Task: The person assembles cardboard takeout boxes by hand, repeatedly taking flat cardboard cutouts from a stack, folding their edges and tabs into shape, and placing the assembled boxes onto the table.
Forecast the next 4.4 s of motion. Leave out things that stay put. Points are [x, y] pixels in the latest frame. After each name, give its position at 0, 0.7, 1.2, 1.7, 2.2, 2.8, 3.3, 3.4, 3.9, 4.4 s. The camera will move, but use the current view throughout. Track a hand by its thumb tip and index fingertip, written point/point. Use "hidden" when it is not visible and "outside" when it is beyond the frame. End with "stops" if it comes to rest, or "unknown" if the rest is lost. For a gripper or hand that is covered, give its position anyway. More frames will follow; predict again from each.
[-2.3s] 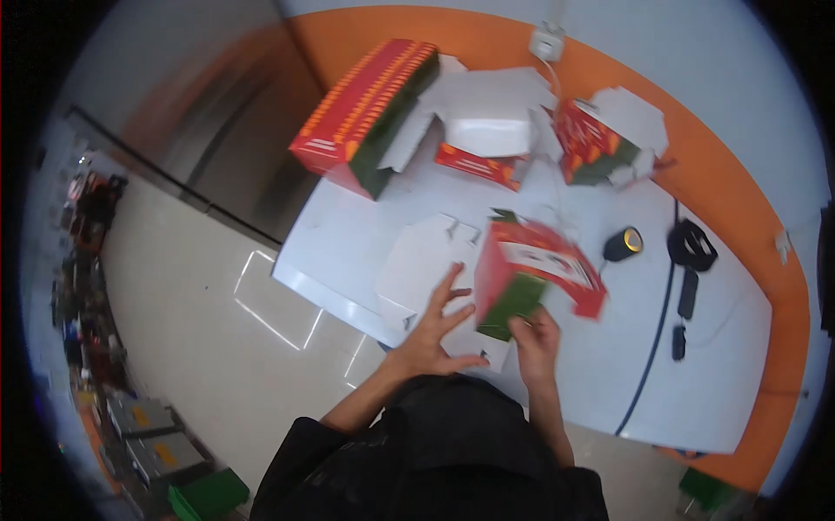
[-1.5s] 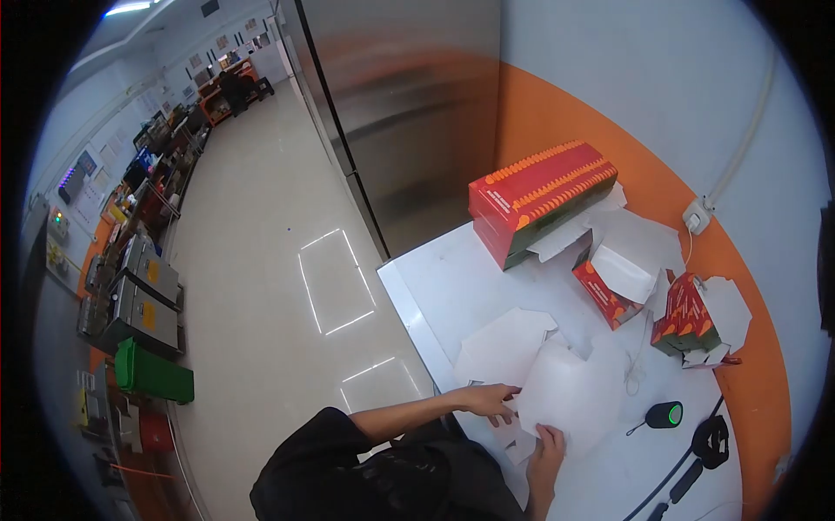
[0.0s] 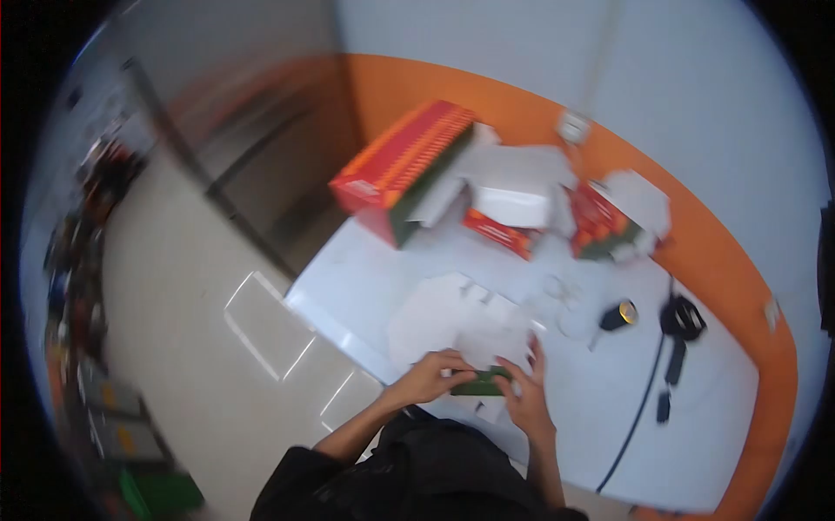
red and green cardboard takeout box: [496, 348] [515, 341] [662, 180] [635, 181] stops
red and green cardboard takeout box: [428, 326] [428, 326] [428, 326] [428, 326] [466, 343] [461, 346] [460, 343] [471, 345] [461, 338] [488, 332]
left hand: [472, 378]/[474, 373] [507, 377]/[514, 364] [477, 391]/[493, 361] [450, 399]/[461, 389] [459, 390]/[462, 389] [457, 368]/[457, 369] [483, 374]/[481, 372] [484, 371]/[482, 370] [487, 391]/[486, 385] [471, 374]/[491, 365]
right hand: [499, 379]/[502, 360] [500, 389]/[521, 357] [651, 219]/[683, 205] [503, 378]/[508, 351] [477, 420]/[487, 394] [483, 421]/[494, 390] [497, 383]/[505, 371] [507, 380]/[516, 369] [496, 383]/[497, 374] [509, 369]/[508, 365]

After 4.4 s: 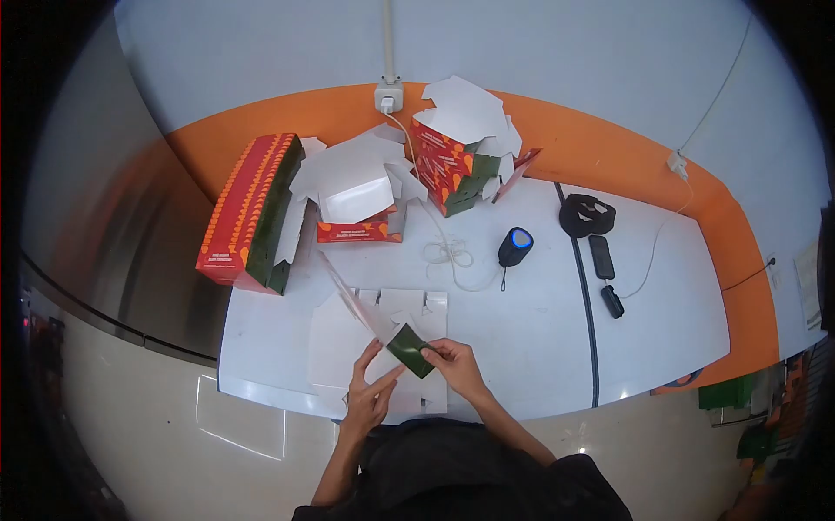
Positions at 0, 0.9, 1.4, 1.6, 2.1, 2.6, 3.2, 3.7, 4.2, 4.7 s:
red and green cardboard takeout box: [389, 328] [391, 329] [458, 335] [462, 354] [404, 334] [421, 331] [418, 334] [402, 344] [400, 338] [405, 335]
left hand: [385, 377]/[396, 361] [389, 361]/[383, 348] [431, 414]/[416, 374] [424, 379]/[401, 338] [389, 388]/[390, 385] [398, 377]/[399, 362] [403, 374]/[401, 362] [384, 378]/[386, 375] [393, 381]/[392, 375] [403, 373]/[404, 367]
right hand: [422, 353]/[420, 349] [414, 370]/[416, 363] [422, 377]/[427, 346] [467, 355]/[457, 332] [422, 387]/[407, 372] [422, 371]/[417, 366] [416, 367]/[413, 353] [405, 374]/[399, 354] [400, 372]/[396, 360] [418, 359]/[412, 343]

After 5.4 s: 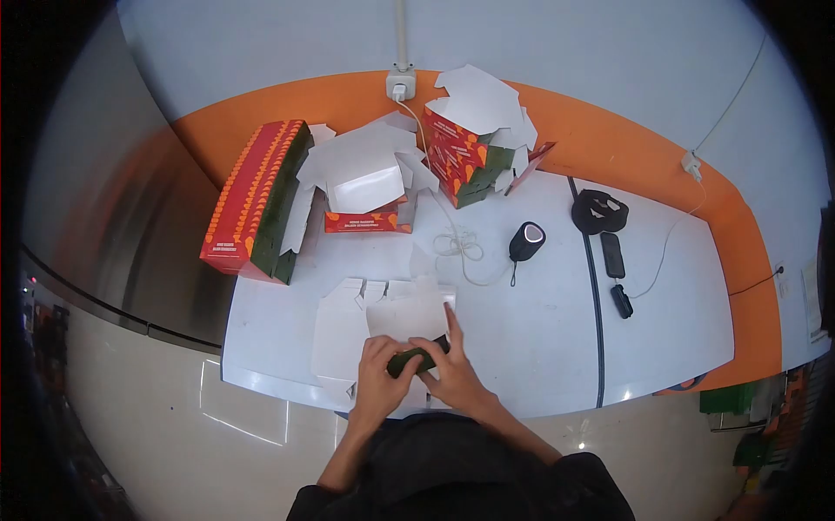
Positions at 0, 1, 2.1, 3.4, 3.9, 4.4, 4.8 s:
red and green cardboard takeout box: [410, 326] [484, 106] stops
red and green cardboard takeout box: [339, 332] [383, 341] [369, 336] [384, 326] [396, 311] [439, 345] [453, 355]
left hand: [412, 360]/[405, 339] [403, 394]/[404, 388] [395, 361]/[400, 362] [373, 343]/[374, 329] [388, 356]/[390, 344] [400, 401]/[400, 364] [399, 374]/[398, 346]
right hand: [416, 373]/[415, 337] [459, 347]/[456, 315] [409, 372]/[405, 359] [398, 368]/[400, 358] [401, 376]/[404, 367] [400, 377]/[404, 361] [397, 375]/[406, 328]

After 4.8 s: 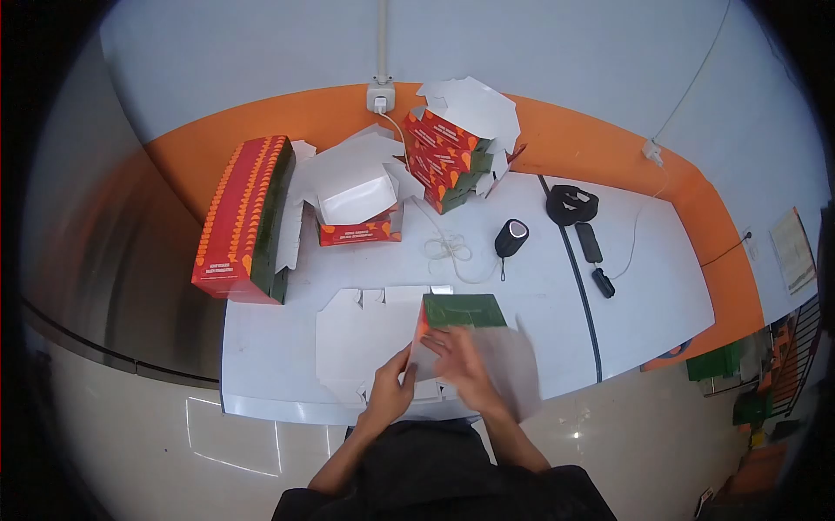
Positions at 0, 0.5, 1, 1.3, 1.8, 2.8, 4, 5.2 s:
red and green cardboard takeout box: [472, 345] [435, 338] [438, 331] [441, 334] [417, 348] [437, 340] [536, 153] [467, 112]
red and green cardboard takeout box: [370, 339] [370, 339] [370, 339] [370, 339] [370, 339] [370, 339] [370, 339] [387, 325]
left hand: [421, 373]/[415, 347] [395, 397]/[394, 375] [409, 376]/[416, 367] [419, 374]/[423, 368] [388, 369]/[387, 366] [427, 374]/[422, 374] [375, 393]/[356, 358] [397, 383]/[395, 380]
right hand: [433, 367]/[432, 323] [432, 396]/[419, 385] [425, 372]/[420, 366] [427, 373]/[424, 364] [451, 359]/[448, 340] [448, 348]/[449, 344] [505, 217]/[567, 180] [443, 383]/[444, 374]

